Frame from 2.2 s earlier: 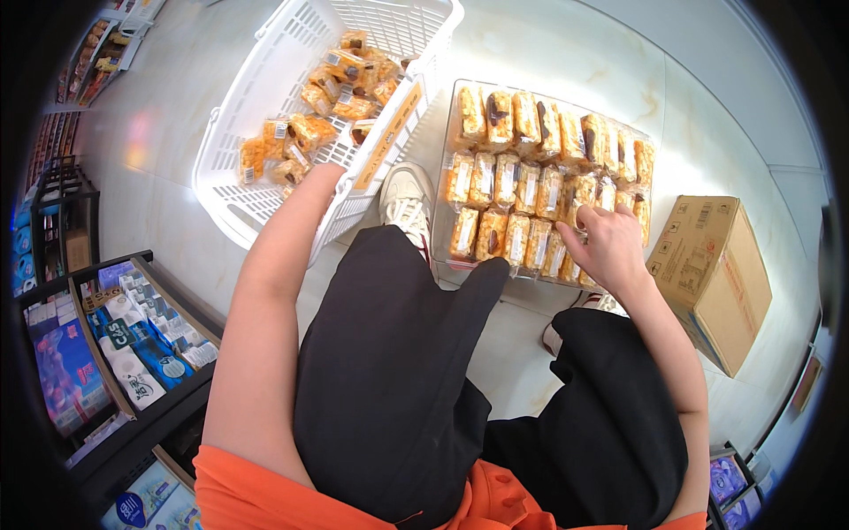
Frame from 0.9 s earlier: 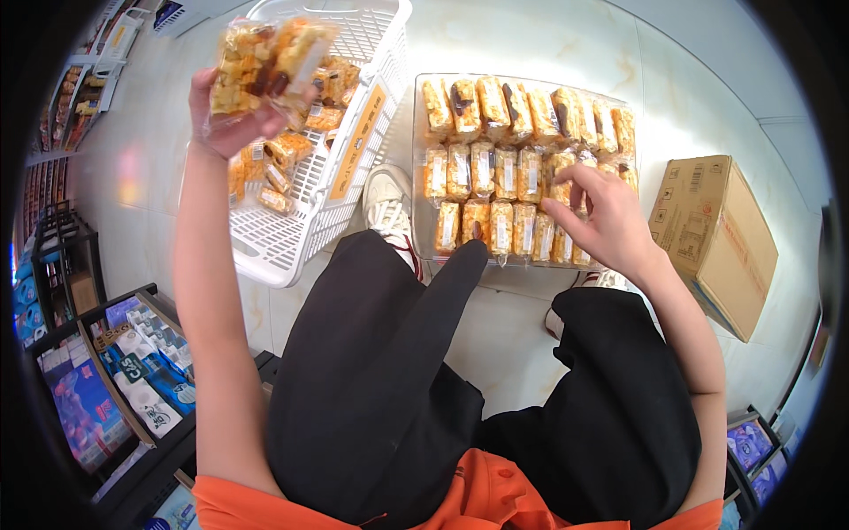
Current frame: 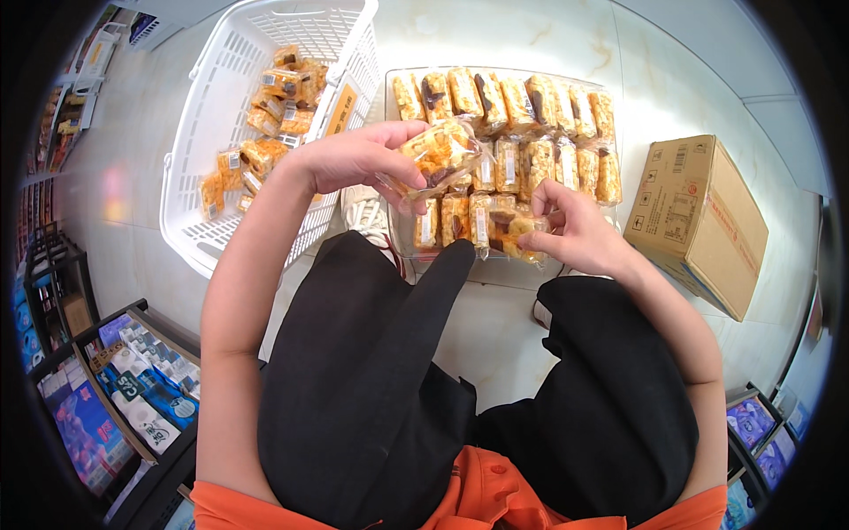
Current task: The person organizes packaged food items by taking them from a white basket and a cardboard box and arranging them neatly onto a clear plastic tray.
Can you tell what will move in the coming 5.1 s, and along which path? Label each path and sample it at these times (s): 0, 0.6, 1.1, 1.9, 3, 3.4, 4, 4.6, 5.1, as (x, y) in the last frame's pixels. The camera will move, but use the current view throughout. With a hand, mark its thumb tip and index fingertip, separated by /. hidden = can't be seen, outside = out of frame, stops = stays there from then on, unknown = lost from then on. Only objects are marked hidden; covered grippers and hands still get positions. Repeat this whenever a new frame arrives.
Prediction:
wrapped yellow pastry with dark fruit: (517, 232) (523, 159) (511, 156) (507, 153) (511, 154) (513, 150) (506, 138) (506, 159) (506, 159)
wrapped yellow pastry with dark fruit: (438, 155) (464, 182) (464, 163) (453, 168) (479, 156) (484, 157) (479, 146) (479, 160) (479, 160)
left hand: (427, 184)/(449, 146) (439, 175)/(451, 151) (442, 157)/(459, 134) (452, 181)/(435, 170) (483, 161)/(462, 160) (495, 187)/(471, 178) (490, 193)/(476, 173) (367, 78)/(355, 57) (254, 182)/(251, 146)
right hand: (528, 236)/(542, 213) (513, 192)/(531, 195) (518, 201)/(534, 191) (485, 192)/(480, 145) (523, 192)/(522, 188) (514, 198)/(510, 188) (501, 188)/(493, 178) (533, 200)/(534, 190) (518, 217)/(514, 202)

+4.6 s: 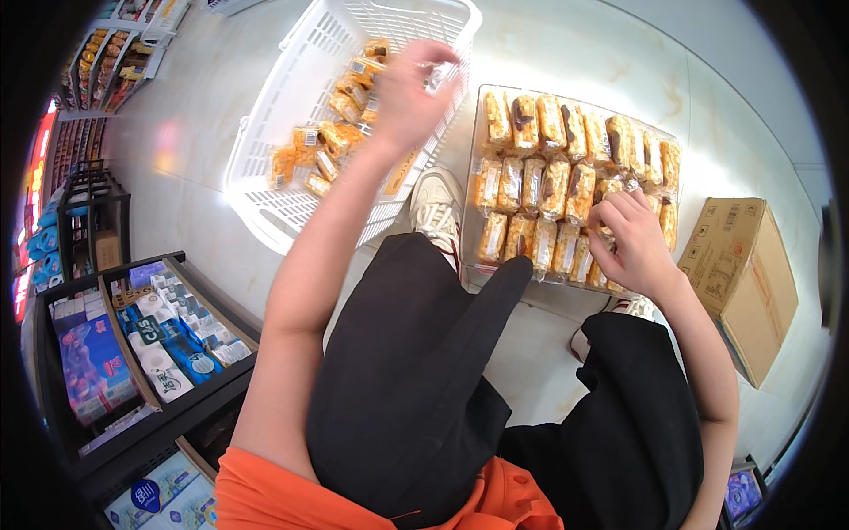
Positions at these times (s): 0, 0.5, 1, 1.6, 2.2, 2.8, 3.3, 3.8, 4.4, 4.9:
wrapped golden pastry with dates: hidden hidden hidden hidden (356, 94) (504, 169) (540, 181) (525, 174) stops
wrapped golden pastry with dates: hidden hidden hidden hidden (338, 60) (561, 126) (626, 126) (585, 160) (607, 168) (596, 214)
left hand: (467, 88)/(458, 65) (326, 162)/(329, 127) (337, 154)/(340, 135) (340, 154)/(316, 134) (354, 76)/(326, 79) (532, 148)/(505, 101) (523, 189)/(547, 150) (516, 172)/(522, 148) (504, 188)/(537, 116) (521, 147)/(550, 133)
right hand: (599, 235)/(602, 226) (583, 248)/(582, 234) (576, 254)/(575, 242) (578, 257)/(580, 249) (588, 240)/(590, 220) (591, 166)/(573, 120) (684, 189)/(653, 123) (615, 216)/(622, 186) (630, 208)/(617, 155) (629, 197)/(613, 153)

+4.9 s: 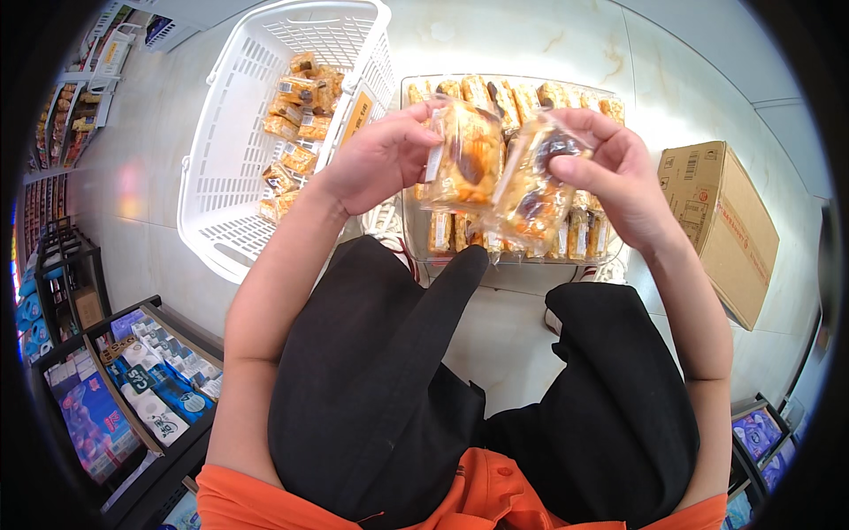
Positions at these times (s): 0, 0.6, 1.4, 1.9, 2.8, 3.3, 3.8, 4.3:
wrapped golden pastry with dates: (463, 156) (460, 163) (440, 168) (444, 162) (453, 144) (451, 161) stops
wrapped golden pastry with dates: (540, 185) (495, 185) (468, 170) (471, 161) (478, 142) (478, 162) stops
wrapped golden pastry bar: (279, 207) (279, 207) (279, 207) (279, 207) (279, 207) (298, 197) (263, 111) (438, 163)
left hand: (436, 133)/(471, 113) (473, 130)/(490, 126) (428, 156)/(456, 159) (444, 148)/(454, 148) (455, 196)/(448, 169) (296, 196)/(281, 174) (252, 145)/(264, 103) (408, 166)/(445, 163)
right hand: (557, 162)/(538, 119) (526, 165)/(517, 131) (459, 185)/(479, 146) (483, 201)/(464, 148) (480, 197)/(445, 159) unknown

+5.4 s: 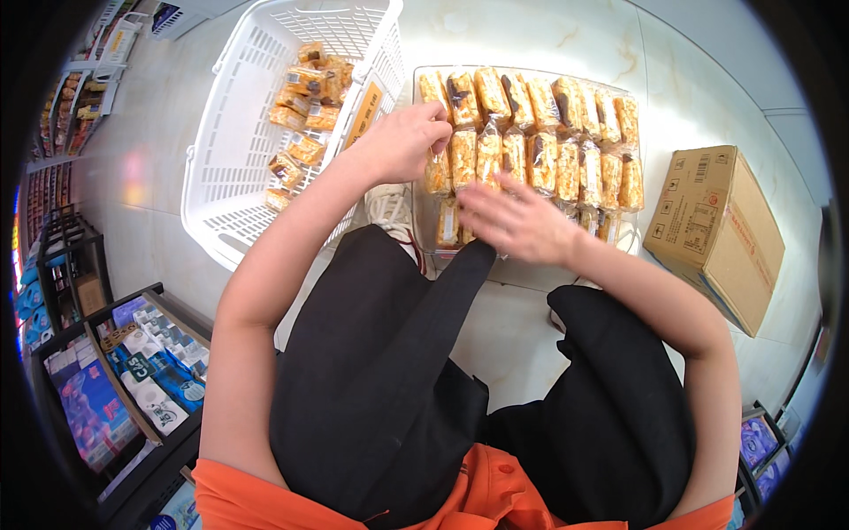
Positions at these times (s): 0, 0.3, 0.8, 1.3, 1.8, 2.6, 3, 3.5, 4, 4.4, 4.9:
left hand: (416, 144)/(431, 146) (432, 149)/(442, 140) (433, 129)/(430, 121) (333, 35)/(334, 28) (309, 207)/(281, 173) (312, 186)/(305, 185) (327, 184)/(296, 150) (319, 190)/(298, 159) (323, 188)/(305, 158) (309, 180)/(289, 169) (313, 183)/(285, 162)
right hand: (493, 234)/(463, 209) (501, 259)/(474, 244) (512, 249)/(477, 228) (519, 265)/(496, 247) (530, 259)/(507, 239) (519, 265)/(494, 247) (524, 266)/(499, 246) (521, 268)/(498, 250) (524, 272)/(502, 254) stops

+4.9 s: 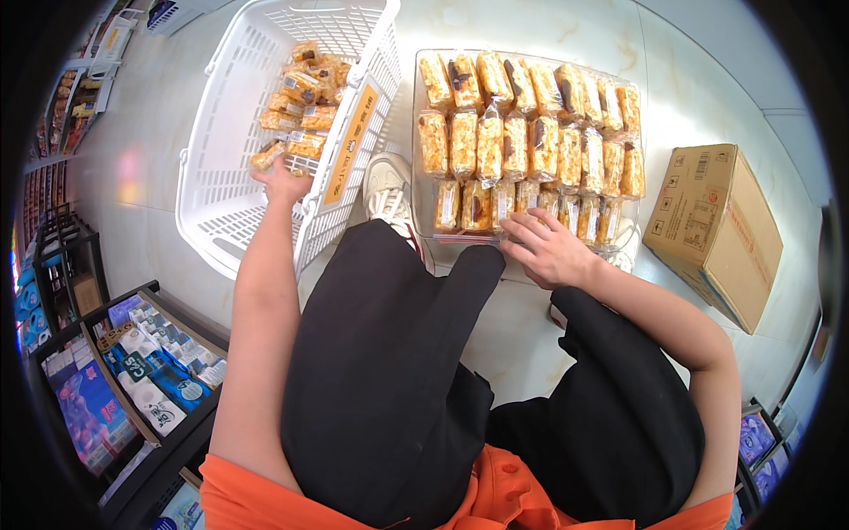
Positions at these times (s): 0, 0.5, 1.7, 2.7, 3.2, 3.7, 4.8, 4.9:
wrapped pastry with dark date topping: (268, 156) (279, 161) (259, 70) (538, 245) (622, 216) (615, 228) (620, 208) (620, 208)
wrapped pastry with dark date topping: hidden hidden (294, 96) (499, 238) (508, 217) (517, 197) (649, 226) (648, 227)
left hand: (308, 176)/(279, 156) (318, 182)/(300, 171) (298, 107)/(282, 87) (482, 259)/(495, 257) (491, 239)/(509, 210) (513, 227)/(522, 162) (518, 239)/(543, 185) (518, 237)/(540, 184)
right hand: (528, 259)/(506, 241) (529, 261)/(507, 241) (533, 240)/(523, 221) (548, 260)/(551, 225) (624, 225)/(650, 233) (612, 200)/(638, 211) (659, 226)/(677, 214) (660, 223)/(676, 217)

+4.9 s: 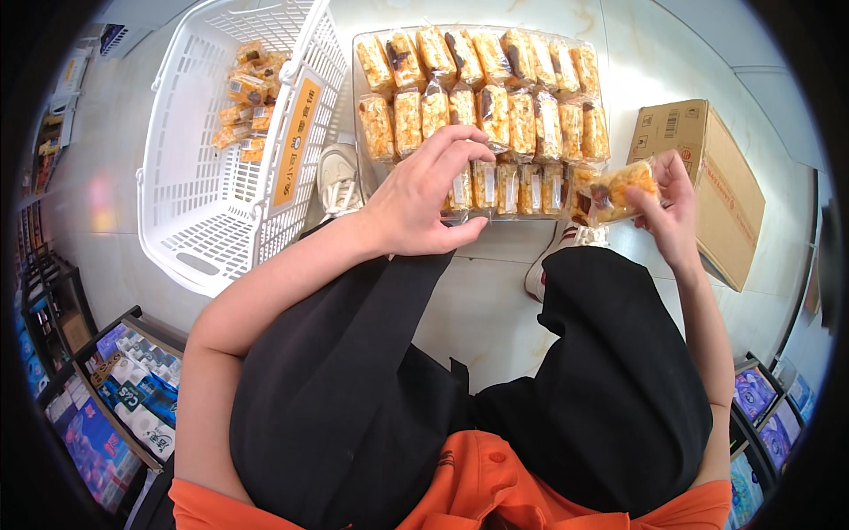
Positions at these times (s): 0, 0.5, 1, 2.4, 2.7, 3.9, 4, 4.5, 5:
wrapped pastry with dark date topping: (618, 192) (583, 204) (559, 198) (558, 190) (552, 186) hidden hidden hidden hidden
wrapped orange-yellow pastry bar: hidden hidden hidden (304, 204) (257, 113) (547, 179) stops
left hand: (477, 216)/(493, 157) (470, 207)/(487, 157) (458, 194)/(470, 157) (307, 214)/(305, 222) (250, 121)/(265, 106) (280, 168)/(279, 144) (283, 171)/(283, 147) (288, 192)/(287, 173) (296, 183)/(289, 162)
right hand: (631, 187)/(647, 180) (577, 221)/(607, 221) (547, 219)/(575, 222) (570, 211)/(589, 212) (555, 209)/(570, 207) (542, 193)/(557, 188) (535, 188)/(553, 192) (529, 190)/(558, 196) (533, 196)/(555, 201)

